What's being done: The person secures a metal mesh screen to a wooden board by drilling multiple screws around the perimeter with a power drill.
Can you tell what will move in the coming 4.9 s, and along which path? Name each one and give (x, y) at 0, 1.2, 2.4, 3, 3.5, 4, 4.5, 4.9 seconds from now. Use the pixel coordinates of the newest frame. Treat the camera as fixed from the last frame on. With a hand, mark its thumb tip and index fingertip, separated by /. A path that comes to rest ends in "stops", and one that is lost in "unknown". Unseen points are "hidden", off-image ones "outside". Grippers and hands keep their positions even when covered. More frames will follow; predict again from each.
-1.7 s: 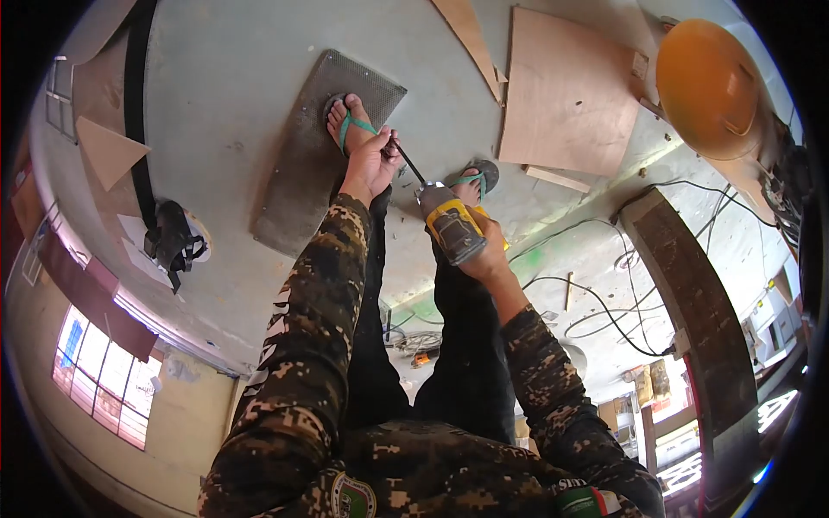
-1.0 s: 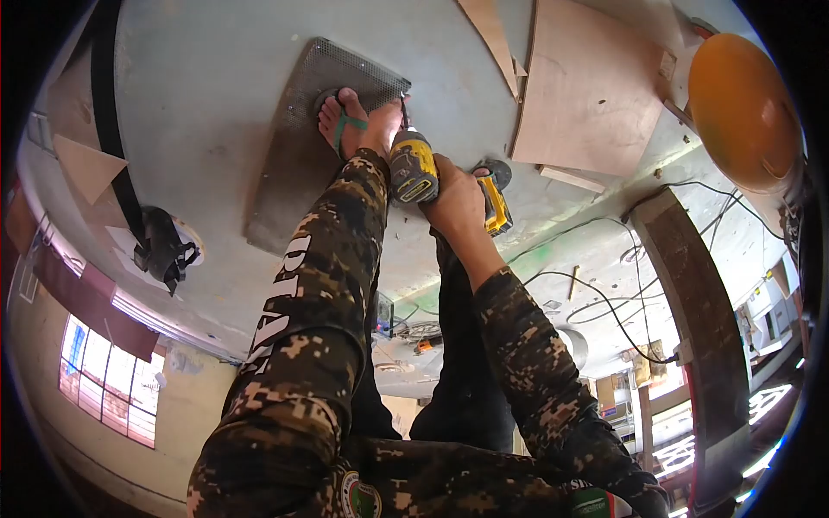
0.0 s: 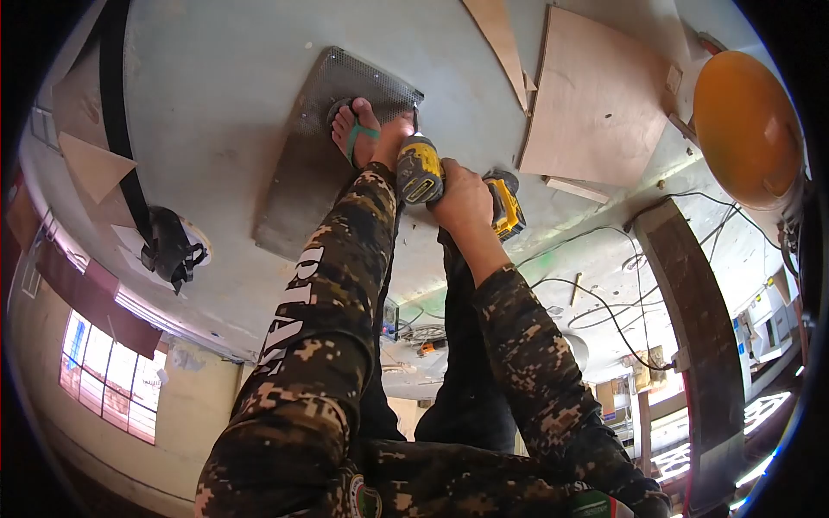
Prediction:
yellow and black cordless drill: (420, 170) (426, 163) (428, 157) (430, 153) (446, 212) (459, 294) (417, 296) (411, 293)
left hand: (415, 123)/(418, 119) (406, 124)/(409, 132) (424, 134)/(413, 144) (423, 130)/(413, 141) (381, 156)/(390, 154) (374, 185)/(376, 190) (348, 173)/(356, 184) (343, 176)/(353, 186)
right hand: (434, 192)/(443, 171) (440, 187)/(448, 167) (445, 185)/(453, 163) (451, 172)/(454, 159) (465, 231)/(467, 204) (461, 303)/(467, 266) (420, 306)/(426, 268) (414, 306)/(416, 268)

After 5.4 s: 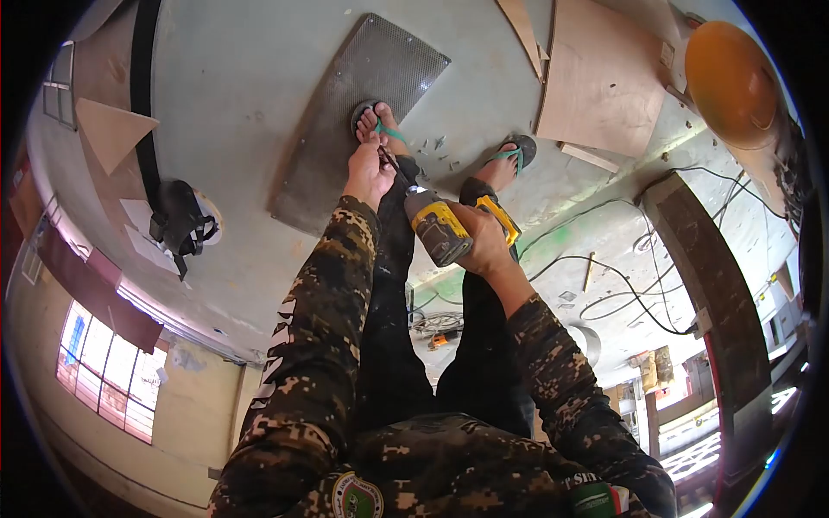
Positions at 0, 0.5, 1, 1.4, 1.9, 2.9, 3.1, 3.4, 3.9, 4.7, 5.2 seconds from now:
yellow and black cordless drill: (438, 228) (435, 223) (443, 221) (446, 223) (446, 222) (446, 222) (447, 222) (442, 221) (434, 205) (420, 170) (404, 168)
small dark screw: (382, 148) (373, 143) (380, 138) (387, 141) (389, 143) (392, 142) (393, 143) (402, 142) (409, 139) (403, 114) (379, 106)
left hand: (373, 130)/(380, 137) (361, 128)/(373, 135) (371, 121)/(378, 133) (377, 125)/(384, 136) (378, 125)/(387, 135) (381, 127)/(387, 137) (383, 127)/(392, 136) (388, 130)/(399, 134) (400, 131)/(413, 128) (399, 117)/(409, 116) (373, 110)/(387, 104)
right hand: (440, 240)/(442, 203) (436, 234)/(438, 197) (445, 227)/(446, 192) (448, 230)/(450, 194) (451, 230)/(452, 195) (451, 231)/(452, 195) (450, 229)/(452, 194) (452, 229)/(454, 197) (448, 220)/(451, 187) (431, 185)/(436, 161) (417, 182)/(418, 150)

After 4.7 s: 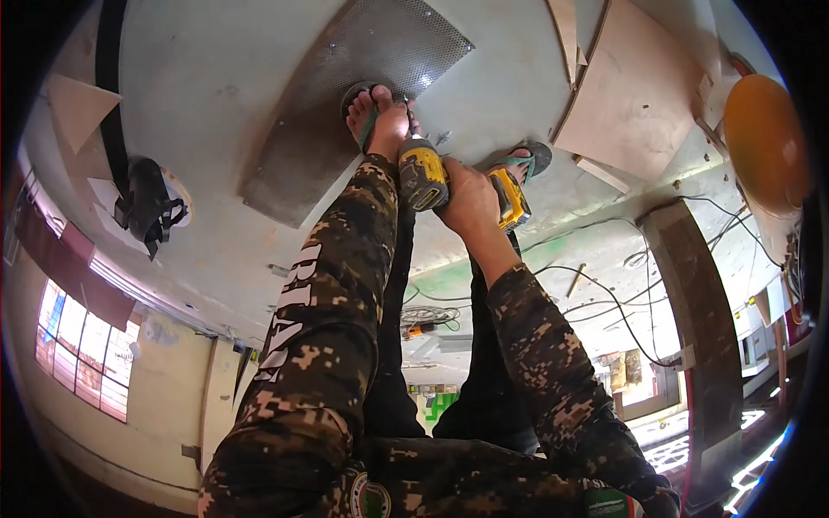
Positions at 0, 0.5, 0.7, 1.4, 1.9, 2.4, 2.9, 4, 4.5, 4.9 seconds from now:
yellow and black cordless drill: (422, 175) (403, 171) (381, 153) (399, 167) (417, 177) (419, 179) (413, 168) (413, 157) stops
small dark screw: (407, 101) (379, 88) (359, 72) (384, 88) (405, 101) stops
left hand: (400, 102)/(412, 101) (371, 90)/(388, 84) (351, 76)/(370, 71) (380, 87)/(393, 85) (401, 99)/(412, 99) (406, 104)/(414, 103) (402, 116)/(413, 123) (410, 149)/(393, 138) stops
right hand: (434, 194)/(443, 165) (417, 189)/(423, 150) (398, 175)/(403, 133) (414, 186)/(421, 153) (433, 196)/(439, 166) (435, 198)/(441, 167) (438, 186)/(446, 166) (437, 177)/(439, 165) stops

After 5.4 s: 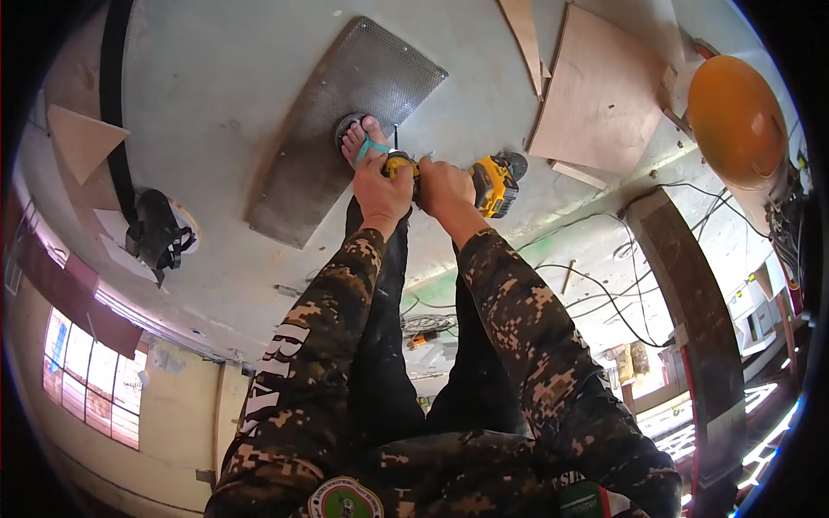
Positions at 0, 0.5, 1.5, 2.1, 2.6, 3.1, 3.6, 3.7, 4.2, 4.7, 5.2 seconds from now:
yellow and black cordless drill: (404, 170) (407, 190) (455, 316) (430, 310) (428, 298) (415, 283) (379, 289) (360, 276) (320, 219) (342, 225) (360, 235)
small dark screw: hidden hidden (367, 248) (343, 263) (339, 266) (331, 253) (330, 223) (329, 197) (303, 151) (327, 158) (348, 172)
left hand: (401, 161)/(390, 158) (368, 169)/(375, 165) (355, 242)/(363, 242) (334, 263)/(340, 262) (330, 265)/(338, 264) (320, 251)/(328, 251) (322, 217)/(328, 221) (322, 197)/(328, 197) (304, 155)/(309, 146) (325, 163)/(334, 155) (348, 175)/(355, 169)
right hand: (427, 182)/(428, 174) (435, 197)/(435, 185) (450, 326)/(446, 298) (425, 322)/(418, 302) (425, 311)/(417, 295) (414, 298)/(405, 280) (379, 295)/(371, 277) (368, 283)/(358, 263) (332, 229)/(325, 210) (351, 234)/(348, 216) (368, 243)/(366, 223)

